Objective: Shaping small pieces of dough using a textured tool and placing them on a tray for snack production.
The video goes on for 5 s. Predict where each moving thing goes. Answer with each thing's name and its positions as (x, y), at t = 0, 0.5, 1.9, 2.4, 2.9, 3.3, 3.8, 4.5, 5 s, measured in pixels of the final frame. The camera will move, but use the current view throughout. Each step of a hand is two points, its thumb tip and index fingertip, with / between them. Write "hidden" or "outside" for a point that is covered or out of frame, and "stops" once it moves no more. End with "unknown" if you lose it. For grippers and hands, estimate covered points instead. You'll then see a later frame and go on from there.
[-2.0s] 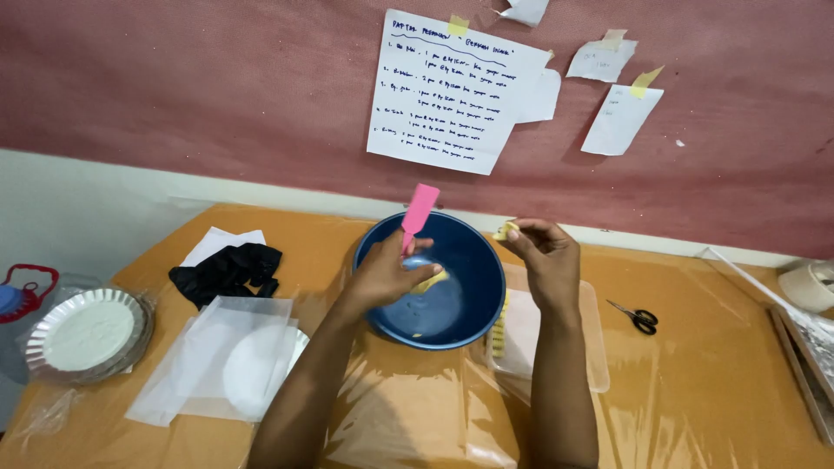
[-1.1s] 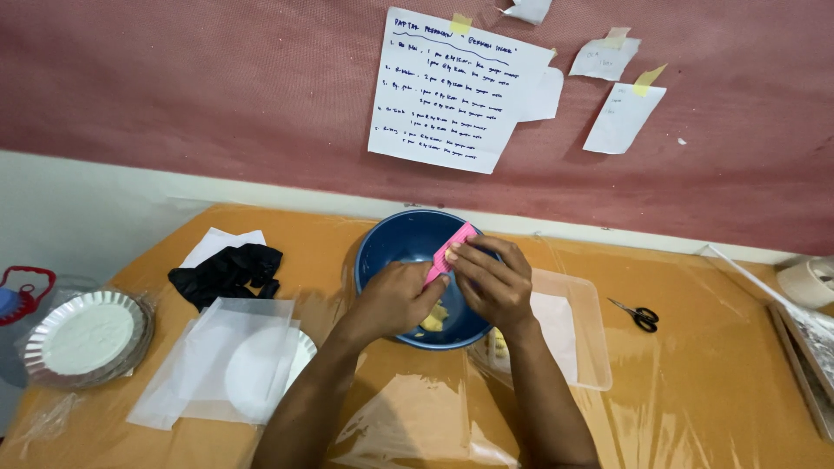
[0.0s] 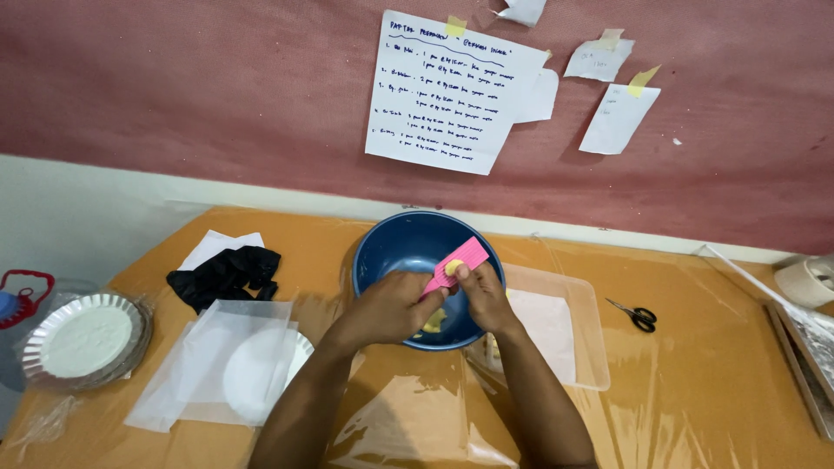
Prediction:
pink ridged plastic paddle: (457, 263) (459, 269) (463, 277) (459, 277) (457, 273) (455, 264) (466, 257) (471, 250) (473, 250)
left hand: (445, 292)/(423, 312) (444, 295)/(424, 320) (441, 307)/(423, 328) (439, 313)/(419, 329) (437, 307)/(419, 327) (443, 298)/(425, 316) (444, 285)/(434, 273) (460, 263)/(452, 253) (467, 269)/(460, 252)
right hand: (460, 263)/(445, 279) (467, 259)/(448, 281) (443, 273)/(442, 299) (436, 285)/(439, 304) (439, 285)/(435, 297) (460, 278)/(437, 295) (455, 274)/(448, 295) (467, 273)/(462, 280) (473, 259)/(461, 281)

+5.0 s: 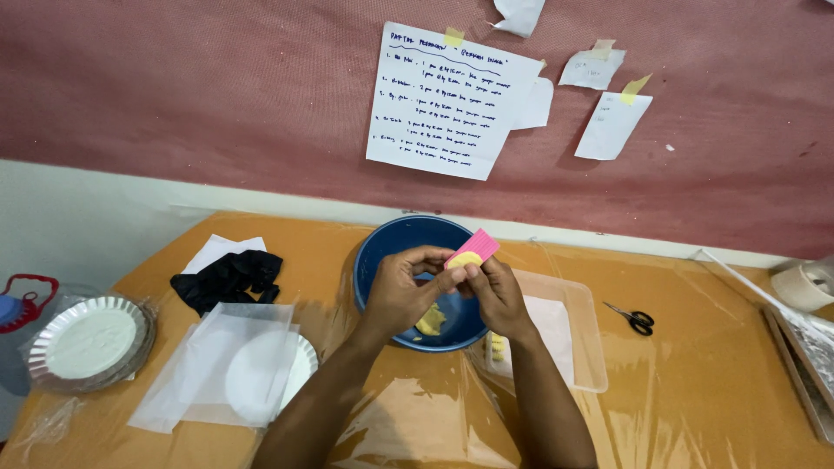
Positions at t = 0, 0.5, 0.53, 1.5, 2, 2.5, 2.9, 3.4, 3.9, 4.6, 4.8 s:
pink ridged plastic paddle: (470, 254) (468, 254) (465, 251) (429, 244) (426, 248) (428, 244) (426, 246) (423, 250) stops
small yellow dough piece: (465, 262) (463, 263) (460, 260) (434, 252) (431, 254) (433, 250) (431, 252) stops
left hand: (465, 273)/(458, 256) (462, 269)/(455, 256) (459, 266)/(452, 252) (453, 270)/(437, 240) (453, 264)/(437, 247) (450, 261)/(434, 238) (451, 259)/(432, 242) (443, 253)/(427, 248) (445, 257)/(430, 234) (440, 250)/(426, 232) (437, 248)/(425, 236)
right hand: (470, 263)/(459, 285) (501, 253)/(479, 254) (498, 254)/(476, 253) (447, 275)/(441, 283) stops

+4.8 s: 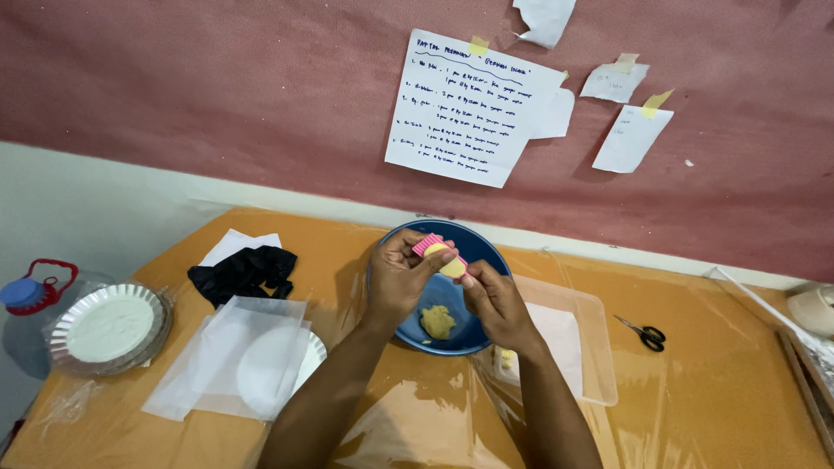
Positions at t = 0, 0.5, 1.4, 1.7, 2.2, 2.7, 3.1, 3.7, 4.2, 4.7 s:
small yellow dough piece: (446, 261) (443, 259) (447, 249) (448, 249) (449, 250) (440, 254) (444, 250) (441, 244) stops
left hand: (455, 252)/(442, 240) (445, 247)/(434, 241) (446, 245)/(437, 228) (439, 240)/(436, 233) (432, 240)/(432, 229) (453, 252)/(460, 237) (455, 252)/(465, 243) (455, 252)/(462, 234) (456, 249)/(461, 237) (463, 252)/(462, 239)

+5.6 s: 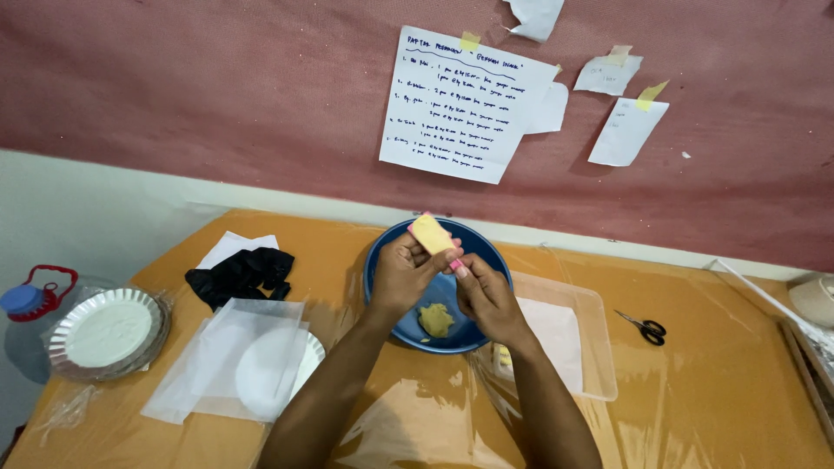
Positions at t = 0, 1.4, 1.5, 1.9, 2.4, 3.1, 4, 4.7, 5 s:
pink ridged plastic paddle: (435, 241) (433, 245) (433, 245) (431, 247) (429, 253) (440, 215) (442, 289) (430, 282) (429, 277)
small yellow dough piece: (433, 236) (429, 240) (429, 240) (426, 240) (417, 238) (444, 207) (456, 291) (452, 282) (453, 276)
left hand: (460, 252)/(454, 235) (463, 276)/(405, 187) (460, 269)/(402, 186) (450, 260)/(394, 183) (431, 246)/(374, 177) (430, 240)/(436, 243) (418, 296)/(420, 301) (408, 287)/(411, 290) (406, 283)/(414, 283)
right hand: (461, 267)/(445, 278) (462, 278)/(442, 280) (462, 279)/(441, 278) (460, 280)/(440, 283) (456, 284)/(439, 287) (452, 271)/(455, 257) (435, 304)/(448, 245) (452, 287)/(468, 236) (457, 278)/(468, 269)

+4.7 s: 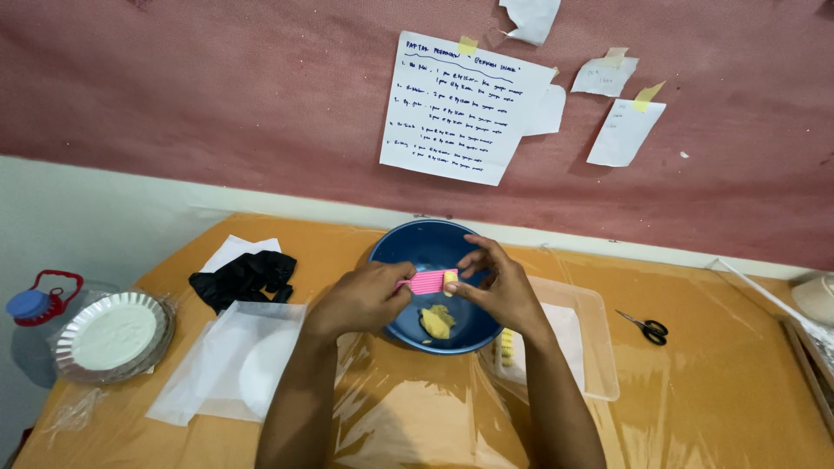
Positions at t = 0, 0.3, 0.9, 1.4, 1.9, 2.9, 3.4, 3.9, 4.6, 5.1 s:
pink ridged plastic paddle: (429, 281) (428, 276) (428, 271) (429, 271) (422, 251) (429, 257) (429, 257) (441, 259) (428, 237) (413, 220)
small yellow dough piece: (451, 281) (452, 275) (452, 267) (467, 265) (575, 224) (520, 354) (517, 356) (521, 360) (511, 365) (503, 369)
large yellow dough lump: (437, 322) (437, 322) (437, 322) (437, 322) (437, 322) (437, 322) (437, 322) (437, 322) (432, 321) (436, 290)
left hand: (407, 287)/(410, 290) (405, 283)/(413, 283) (407, 278)/(411, 284) (403, 281)/(411, 281) (395, 272)/(405, 268) (403, 269)/(411, 272) (402, 271)/(412, 274) (417, 272)/(423, 271) (425, 261)/(420, 257) (425, 248)/(407, 256)
right hand: (451, 287)/(466, 236) (456, 278)/(467, 268) (443, 273)/(459, 267) (472, 264)/(468, 258) (582, 228)/(583, 226) (518, 365)/(515, 361) (514, 369)/(513, 367) (516, 370)/(511, 368) (444, 333)/(424, 310) (439, 298)/(437, 277)

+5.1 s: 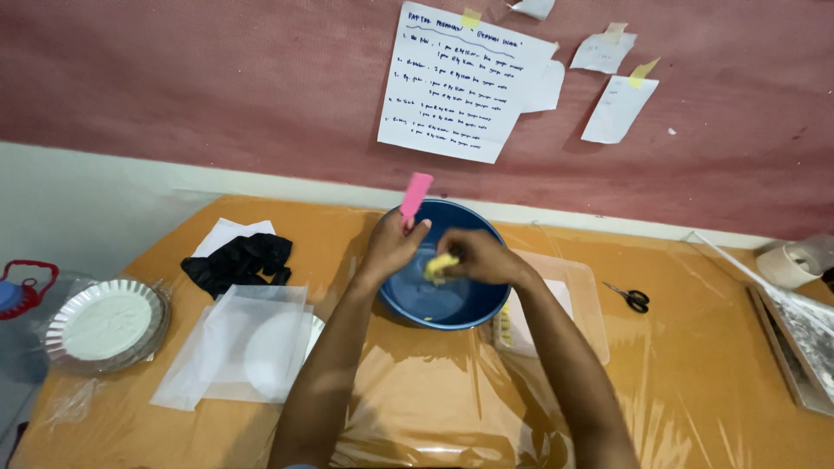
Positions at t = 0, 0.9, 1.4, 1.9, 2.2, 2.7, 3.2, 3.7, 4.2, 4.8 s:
pink ridged plastic paddle: (414, 198) (424, 202) (413, 199) (392, 195) (404, 200) (405, 198) (430, 215) (453, 240) stops
large yellow dough lump: (440, 266) (448, 241) (451, 236) (440, 228) (443, 233) (444, 232) (432, 264) (438, 297) stops
small yellow dough piece: hidden hidden hidden (491, 234) (469, 241) (482, 233) (505, 220) (470, 242) (470, 237) (463, 238)
left hand: (426, 226)/(409, 234) (463, 254)/(428, 246) (457, 243)/(418, 239) (444, 235)/(422, 233) (451, 236)/(443, 224) (451, 237)/(412, 241) (435, 265)/(424, 246) (462, 279)/(432, 276) (461, 274)/(431, 282) (451, 269)/(427, 281)
right hand: (440, 274)/(438, 255) (455, 251)/(458, 232) (469, 236)/(473, 226) (486, 236)/(489, 227) (461, 243)/(465, 232) (471, 234)/(483, 230) (509, 224)/(515, 219) (465, 250)/(472, 230) (465, 242)/(466, 241) (461, 242)/(477, 235)

